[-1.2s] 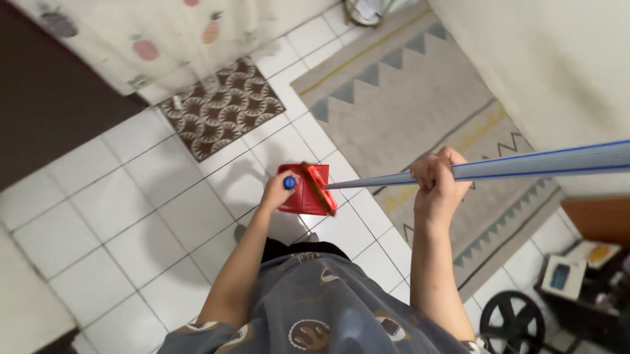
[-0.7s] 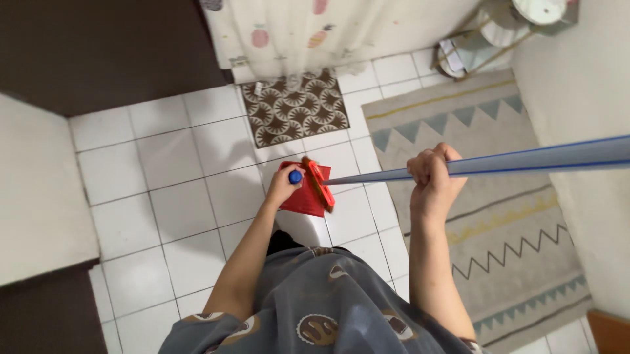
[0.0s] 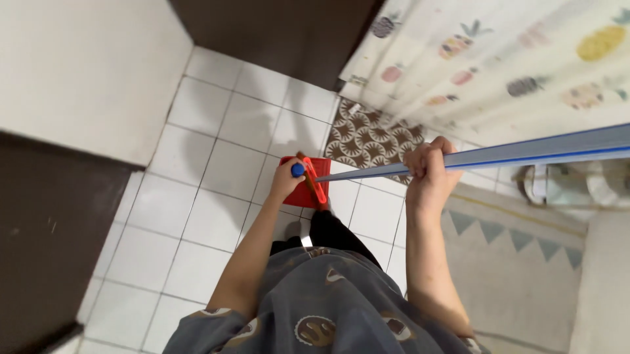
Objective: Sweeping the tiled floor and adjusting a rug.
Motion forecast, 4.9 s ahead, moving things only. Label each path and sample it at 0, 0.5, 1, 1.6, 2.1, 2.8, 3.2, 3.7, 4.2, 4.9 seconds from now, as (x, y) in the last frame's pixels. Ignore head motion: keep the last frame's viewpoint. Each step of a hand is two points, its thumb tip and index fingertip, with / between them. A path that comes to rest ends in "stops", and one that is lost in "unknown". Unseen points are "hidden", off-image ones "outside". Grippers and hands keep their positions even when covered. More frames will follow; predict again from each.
broom with blue striped handle and red head: (396, 170) (334, 92) (272, 70) (135, 53) (63, 30) outside outside outside (4, 5) (23, 23)
red long-handled dustpan: (301, 190) (286, 159) (266, 143) (208, 133) (137, 105) (101, 67) (90, 65) (90, 66) (77, 55) (77, 55)
left hand: (306, 177)/(303, 165) (280, 161)/(271, 153) (259, 153)/(246, 150) (222, 144)/(210, 141) (191, 122)/(175, 124) (173, 90)/(154, 89) (175, 85)/(156, 83) (172, 88)/(157, 90) (163, 66)/(146, 75) (61, 48)/(46, 42)
right hand: (428, 148)/(433, 164) (347, 61)/(365, 72) (261, 31)/(286, 39) (102, 27)/(105, 9) (21, 2)/outside outside outside outside outside (10, 20)/outside

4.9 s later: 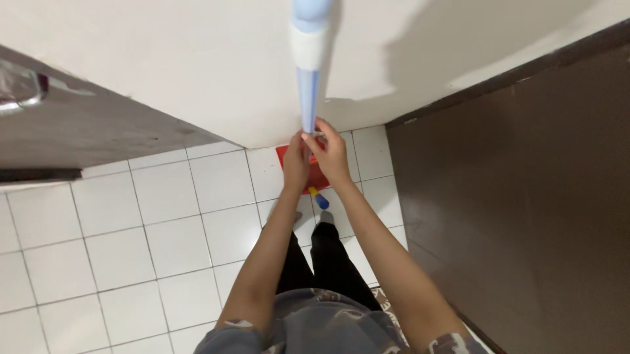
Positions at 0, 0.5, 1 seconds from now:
broom with blue striped handle and red head: (308, 123) (311, 116) (329, 114)
left hand: (306, 145)/(303, 129) (304, 137)/(306, 124) (319, 138)/(309, 109)
right hand: (302, 136)/(307, 118) (300, 122)/(304, 111) (316, 117)/(339, 100)

